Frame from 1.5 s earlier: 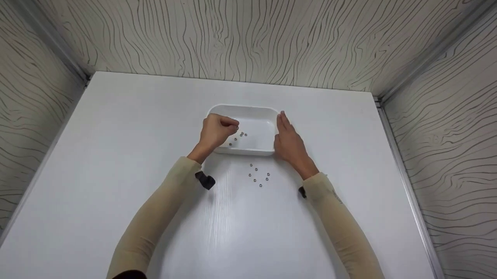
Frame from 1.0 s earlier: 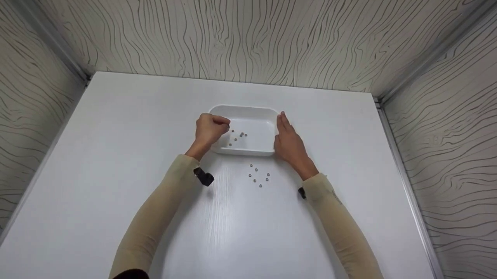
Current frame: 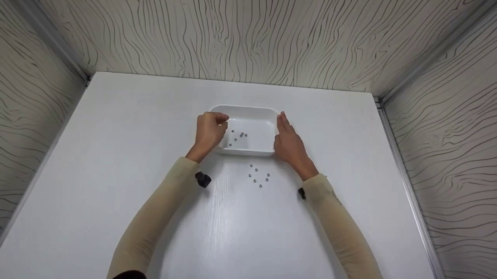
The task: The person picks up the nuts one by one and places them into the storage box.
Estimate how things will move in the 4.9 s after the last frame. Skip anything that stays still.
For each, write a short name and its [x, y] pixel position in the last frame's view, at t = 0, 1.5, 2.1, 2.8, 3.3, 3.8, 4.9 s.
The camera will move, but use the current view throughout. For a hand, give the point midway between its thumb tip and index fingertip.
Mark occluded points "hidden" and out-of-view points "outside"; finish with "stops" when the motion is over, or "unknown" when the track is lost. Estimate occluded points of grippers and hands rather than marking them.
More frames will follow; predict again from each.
left hand: [234, 127] [257, 183] [255, 183] [252, 186] [251, 188] [252, 189] [252, 175]

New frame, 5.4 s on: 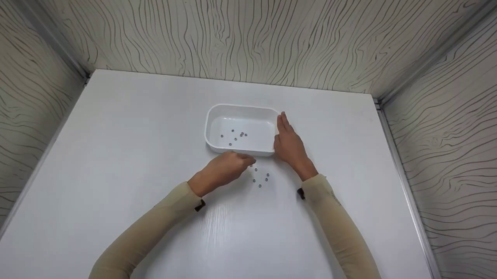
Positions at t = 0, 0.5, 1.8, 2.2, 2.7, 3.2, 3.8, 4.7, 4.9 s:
small metal nut: [255, 161] [254, 149] [253, 127] [259, 142] stops
left hand: [256, 170] [257, 158] [257, 133] [261, 131] [254, 129] [240, 128] [228, 124] [219, 123] [218, 124]
right hand: [285, 131] [284, 131] [284, 131] [284, 131] [284, 131] [284, 131] [287, 137] [279, 171] [279, 174]

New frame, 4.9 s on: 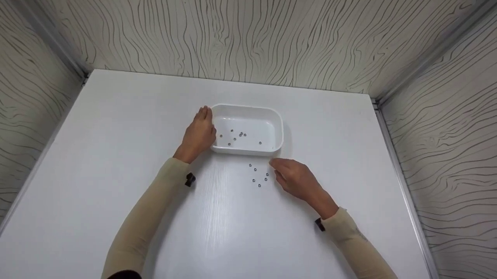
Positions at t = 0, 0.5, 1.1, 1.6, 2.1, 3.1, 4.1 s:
right hand: [278, 173] [277, 186] [277, 187] [278, 187] [277, 185] [279, 182] [274, 177]

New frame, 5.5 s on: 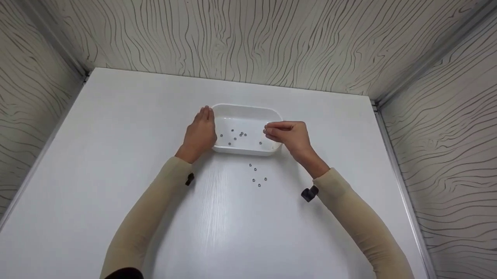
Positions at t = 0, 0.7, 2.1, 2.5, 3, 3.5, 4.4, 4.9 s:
small metal nut: [265, 131] [264, 120] [248, 135] stops
right hand: [272, 135] [272, 124] [277, 129] [276, 145] [274, 169] [271, 183] [276, 191] [277, 190]

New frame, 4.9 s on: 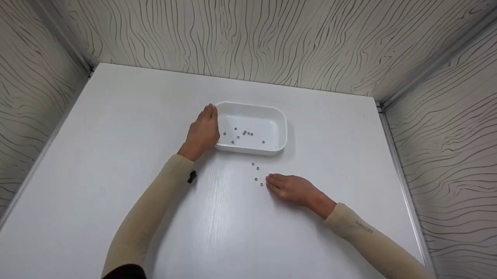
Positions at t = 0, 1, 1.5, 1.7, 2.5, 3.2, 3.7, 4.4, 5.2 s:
small metal nut: [268, 180] [266, 180] [266, 174] [269, 170] [272, 154] [271, 140] [271, 129] [267, 118] [265, 117]
right hand: [279, 189] [277, 190] [278, 184] [279, 181] [280, 165] [279, 148] [278, 136] [275, 121] [273, 120]

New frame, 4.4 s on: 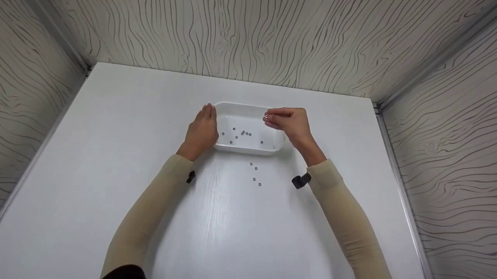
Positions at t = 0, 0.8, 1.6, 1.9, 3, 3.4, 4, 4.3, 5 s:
small metal nut: [266, 118] [264, 117] [256, 126] stops
right hand: [273, 121] [272, 121] [272, 122] [273, 124] [270, 146] [268, 164] [267, 190] [268, 196] [268, 198]

